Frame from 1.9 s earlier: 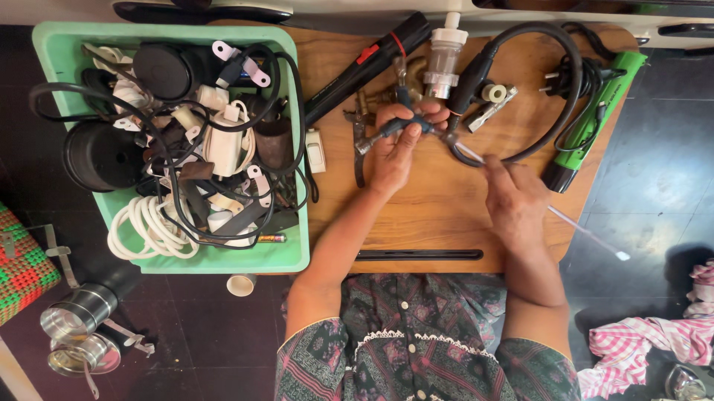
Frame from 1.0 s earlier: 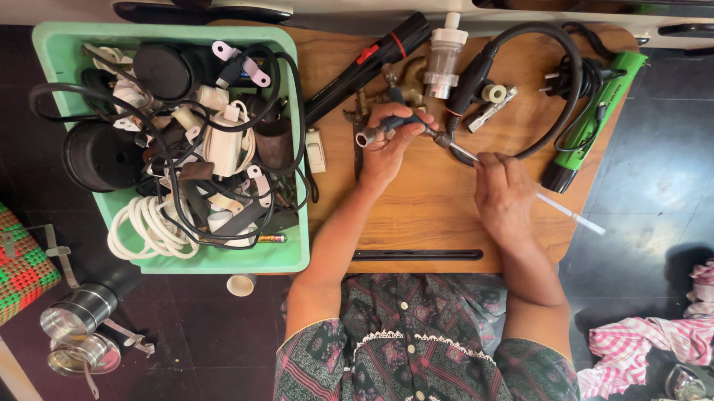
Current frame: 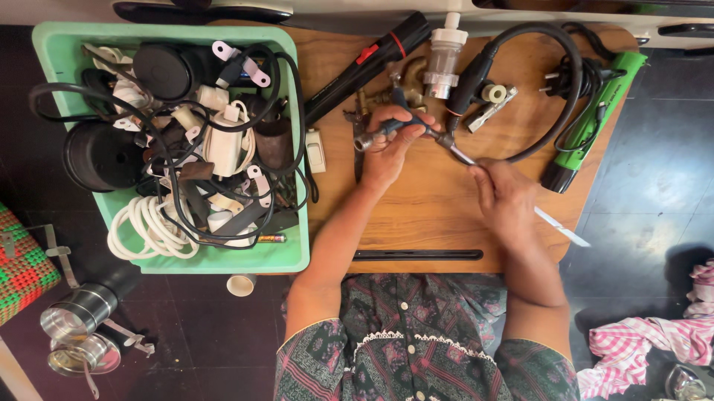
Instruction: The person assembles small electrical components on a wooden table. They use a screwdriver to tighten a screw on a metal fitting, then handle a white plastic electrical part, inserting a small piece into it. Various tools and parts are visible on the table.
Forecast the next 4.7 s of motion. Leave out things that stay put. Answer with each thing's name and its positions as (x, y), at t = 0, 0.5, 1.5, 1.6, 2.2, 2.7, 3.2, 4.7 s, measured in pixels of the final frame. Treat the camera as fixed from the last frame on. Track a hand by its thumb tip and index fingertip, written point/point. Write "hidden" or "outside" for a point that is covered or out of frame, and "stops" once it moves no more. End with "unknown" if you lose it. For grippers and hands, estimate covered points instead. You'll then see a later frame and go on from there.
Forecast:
three-way socket wrench with blue center: (404, 119) (393, 129) (394, 137) (396, 137) (398, 128) (395, 125) (390, 124) (401, 128)
long thin metal rod: (518, 195) (541, 188) (514, 196) (501, 206) (503, 203) (517, 194) (515, 195) (539, 202)
left hand: (418, 130)/(408, 116) (396, 131)/(410, 110) (414, 128)/(407, 134) (411, 137)/(403, 142) (423, 127)/(404, 133) (421, 120)/(402, 128) (416, 118)/(400, 124) (425, 125)/(408, 132)
right hand: (476, 166)/(483, 161) (511, 155)/(514, 148) (474, 179)/(471, 169) (466, 186)/(464, 179) (461, 177)/(469, 168) (466, 171)/(473, 162) (460, 174)/(475, 164) (474, 179)/(475, 166)

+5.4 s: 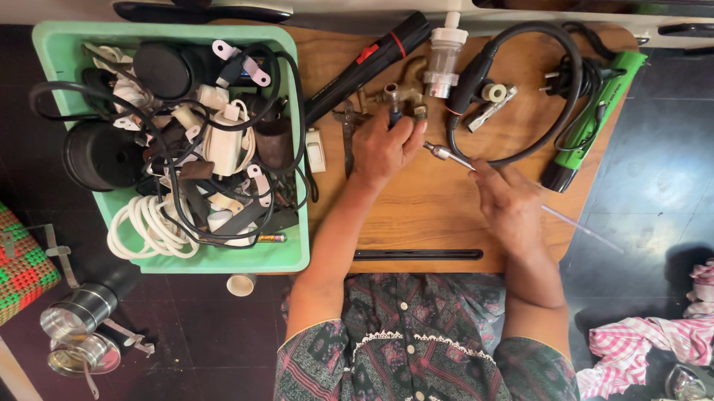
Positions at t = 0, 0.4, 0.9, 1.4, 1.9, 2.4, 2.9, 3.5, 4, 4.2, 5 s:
long thin metal rod: (533, 202) (534, 201) (543, 206) (540, 203) (552, 188) (539, 192) (530, 195) (530, 197) (534, 190) (529, 193) (532, 189)
right hand: (475, 175)/(477, 159) (476, 176)/(478, 162) (479, 178)/(480, 164) (480, 175)/(481, 163) (488, 165)/(499, 162) (481, 171)/(487, 167) (475, 170)/(483, 166) (471, 173)/(484, 163) (475, 167)/(482, 159) (471, 172)/(480, 158) (470, 171)/(484, 160)

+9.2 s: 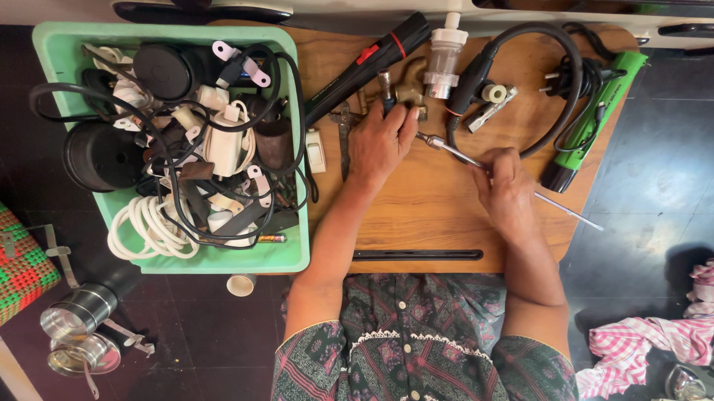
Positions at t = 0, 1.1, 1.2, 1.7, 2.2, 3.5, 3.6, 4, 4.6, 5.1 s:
three-way socket wrench with blue center: (392, 119) (366, 125) (364, 124) (382, 120) (405, 125) (401, 122) (399, 120) (386, 114) (387, 132) (403, 130)
long thin metal rod: (521, 187) (500, 195) (491, 196) (512, 199) (541, 188) (524, 180) (519, 184) (502, 187) (534, 182) (580, 182)
left hand: (417, 110)/(403, 116) (323, 115)/(356, 131) (325, 105)/(355, 127) (379, 123)/(390, 122) (419, 136)/(413, 128) (420, 130)/(413, 120) (418, 129)/(411, 120) (404, 123)/(391, 94) (399, 129)/(400, 136) (423, 131)/(410, 133)
right hand: (470, 165)/(486, 156) (452, 180)/(457, 172) (446, 180)/(452, 172) (457, 168)/(462, 157) (480, 167)/(489, 157) (478, 159)/(488, 155) (469, 167)/(487, 158) (463, 176)/(467, 171) (492, 167)/(498, 156) (505, 159)/(502, 148)

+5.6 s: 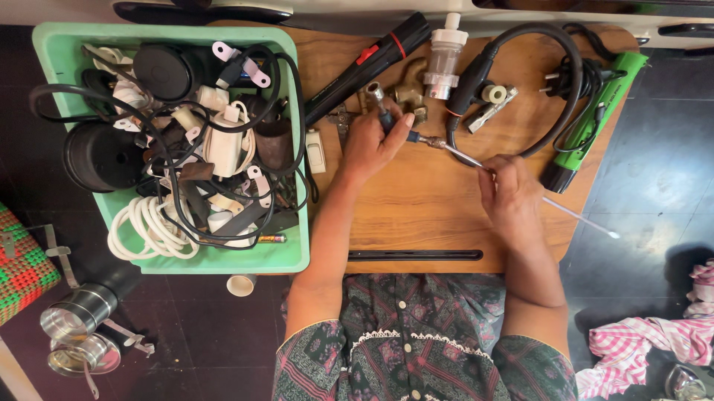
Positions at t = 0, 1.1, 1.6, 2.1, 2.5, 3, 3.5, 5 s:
three-way socket wrench with blue center: (390, 127) (401, 136) (400, 134) (403, 135) (404, 137) (403, 134) (403, 133) (398, 127)
long thin metal rod: (530, 190) (543, 206) (537, 199) (540, 204) (546, 199) (535, 206) (542, 202) (531, 185)
left hand: (410, 117)/(397, 126) (419, 128)/(413, 132) (420, 125)/(412, 134) (422, 126)/(413, 130) (424, 129)/(415, 138) (421, 127)/(412, 134) (424, 126)/(413, 137) (418, 118)/(405, 129)

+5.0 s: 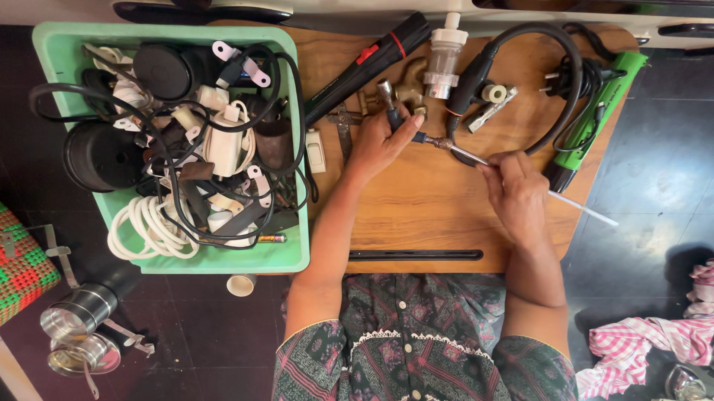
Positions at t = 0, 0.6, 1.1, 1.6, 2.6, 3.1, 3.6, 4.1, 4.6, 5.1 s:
left hand: (419, 117)/(406, 128) (420, 119)/(406, 132) (420, 116)/(405, 133) (419, 116)/(406, 131) (419, 116)/(404, 131) (421, 119)/(406, 132) (421, 118)/(405, 134) (421, 118)/(403, 135) (422, 120)/(406, 132) (404, 130)/(413, 115)

